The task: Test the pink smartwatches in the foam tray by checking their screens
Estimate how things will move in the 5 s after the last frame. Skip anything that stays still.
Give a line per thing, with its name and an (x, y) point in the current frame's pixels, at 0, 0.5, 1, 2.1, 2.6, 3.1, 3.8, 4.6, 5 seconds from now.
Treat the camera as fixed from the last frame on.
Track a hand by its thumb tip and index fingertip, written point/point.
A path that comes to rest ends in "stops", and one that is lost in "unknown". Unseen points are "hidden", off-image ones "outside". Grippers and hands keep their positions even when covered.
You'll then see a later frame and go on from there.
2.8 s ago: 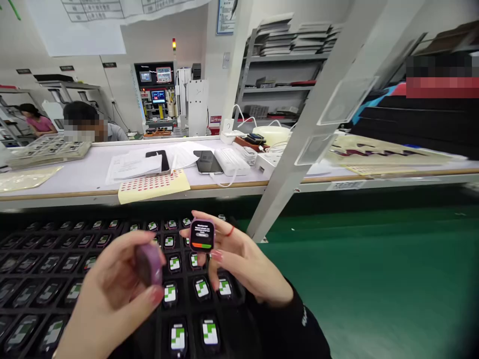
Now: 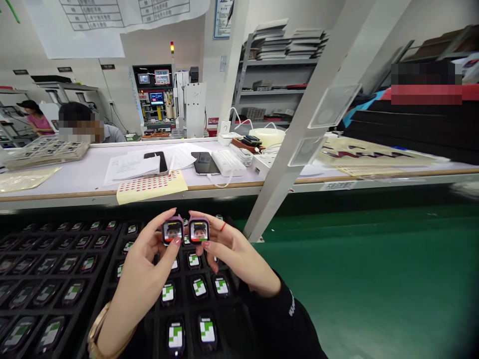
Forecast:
pink smartwatch: (198, 230) (205, 226) (208, 226) (210, 228) (209, 230) (212, 223) (247, 207) (216, 229) (216, 230)
left hand: (180, 236)/(172, 210) (180, 230)/(175, 212) (186, 236)/(179, 212) (179, 230)/(183, 216) (180, 239)/(182, 215) (179, 237)/(179, 214) (182, 234)/(176, 211) stops
right hand: (197, 241)/(188, 213) (210, 220)/(194, 211) (211, 219)/(196, 209) (216, 219)/(197, 211) (216, 218)/(197, 213) (220, 214)/(202, 207) (258, 200)/(238, 189) (223, 217)/(203, 213) (222, 217)/(203, 213)

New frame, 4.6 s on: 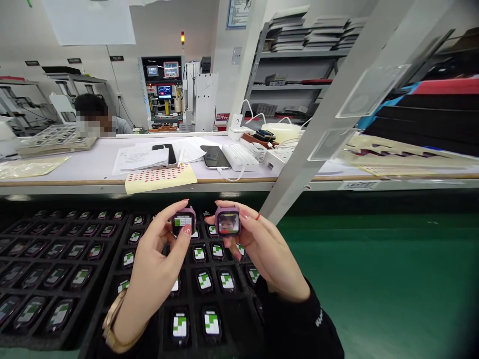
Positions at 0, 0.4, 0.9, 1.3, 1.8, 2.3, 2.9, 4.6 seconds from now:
left hand: (187, 224)/(184, 202) (189, 225)/(185, 200) (192, 227)/(186, 203) (189, 223)/(184, 203) (182, 221)/(184, 203) (190, 227)/(185, 203) (194, 231)/(188, 203) outside/(167, 250)

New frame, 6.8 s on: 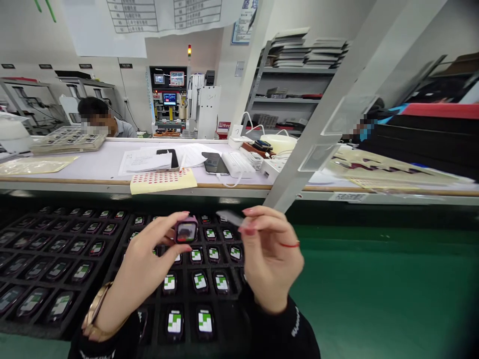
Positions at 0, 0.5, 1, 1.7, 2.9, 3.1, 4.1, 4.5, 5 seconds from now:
pink smartwatch: (186, 231) (151, 207) (162, 210) (212, 236) (211, 237) (211, 237) (175, 220) (143, 211) (122, 210)
clear protective film: (231, 217) (259, 217) (263, 230) (217, 238) (212, 238) (212, 237) hidden hidden hidden
left hand: (184, 241)/(188, 213) (157, 220)/(145, 184) (169, 225)/(157, 185) (209, 248)/(215, 215) (208, 249)/(214, 216) (210, 249)/(215, 216) (185, 210)/(182, 209) (155, 201)/(151, 200) (121, 198)/(136, 197)
right hand: (246, 223)/(246, 230) (277, 218)/(284, 217) (279, 224)/(280, 227) (223, 232)/(220, 235) (219, 226)/(217, 230) (220, 227)/(219, 232) (226, 211)/(212, 219) (188, 188)/(184, 188) (175, 185)/(177, 185)

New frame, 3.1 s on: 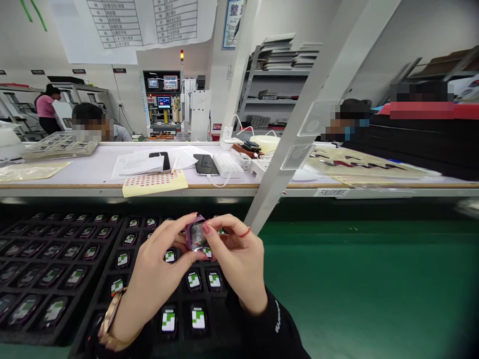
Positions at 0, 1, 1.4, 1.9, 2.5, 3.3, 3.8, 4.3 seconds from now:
pink smartwatch: (197, 235) (165, 222) (133, 214) (112, 213) (132, 218) hidden hidden (130, 210)
left hand: (198, 248)/(199, 216) (173, 211)/(173, 210) (145, 203)/(142, 203) (110, 202)/(126, 200) (137, 205)/(142, 203) (135, 185)/(135, 201) unknown
right hand: (204, 226)/(203, 230) (211, 211)/(201, 219) (177, 190)/(174, 191) (167, 188)/(169, 188) (168, 188)/(171, 187) (152, 187)/(154, 184) (141, 183)/(148, 185) (137, 202)/(141, 203)

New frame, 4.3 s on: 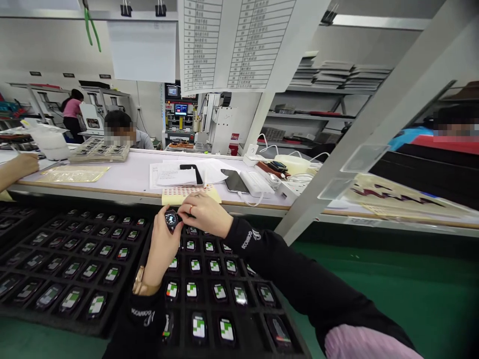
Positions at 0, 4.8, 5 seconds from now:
pink smartwatch: (171, 218) hidden (160, 288)
white pen: hidden (331, 307) (345, 337)
right hand: (179, 211)/(182, 213) (303, 301)/(319, 313) (306, 313)/(313, 314)

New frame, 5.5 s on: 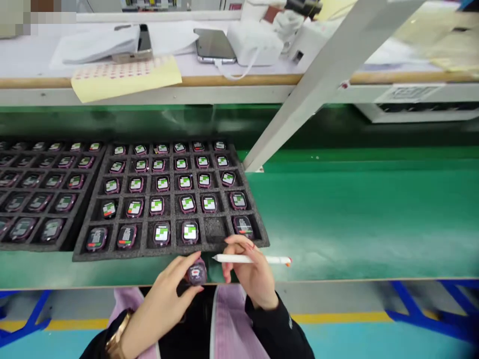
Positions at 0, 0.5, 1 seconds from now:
white pen: (252, 259) (252, 275) (253, 282)
right hand: (244, 244)/(226, 247) (211, 256)/(226, 278) (213, 258)/(230, 280)

